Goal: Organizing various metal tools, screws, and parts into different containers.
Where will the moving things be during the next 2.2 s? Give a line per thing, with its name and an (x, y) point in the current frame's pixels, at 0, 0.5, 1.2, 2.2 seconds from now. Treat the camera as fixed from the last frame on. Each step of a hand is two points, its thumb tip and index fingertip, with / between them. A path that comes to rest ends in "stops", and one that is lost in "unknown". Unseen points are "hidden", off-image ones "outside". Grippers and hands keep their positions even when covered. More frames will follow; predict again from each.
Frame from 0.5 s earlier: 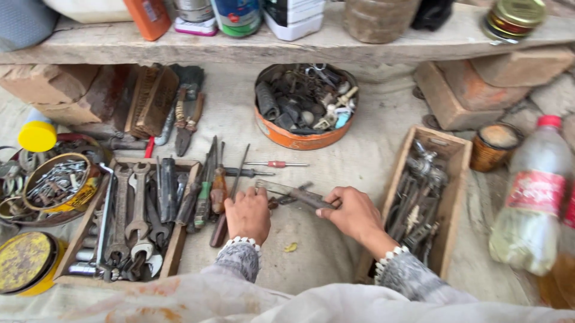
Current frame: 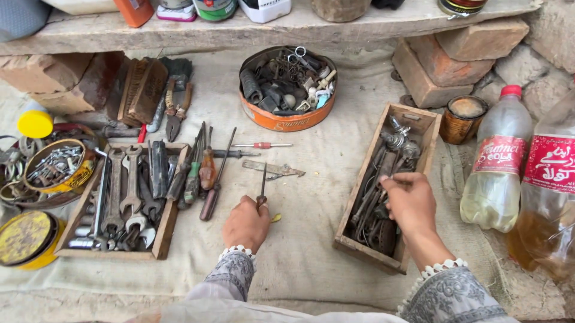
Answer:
screwdriver with reddish-brown handle: (261, 196) (208, 183) (201, 188) (201, 188)
flat grey metal tool: (272, 169) (269, 170) (342, 190) hidden
left hand: (265, 206)/(253, 210) (215, 190)/(200, 192) (271, 202)/(272, 192) (354, 200)/(334, 182)
right hand: (382, 177)/(393, 179) (286, 182)/(292, 169) (340, 178)/(339, 177) (408, 212)/(427, 205)

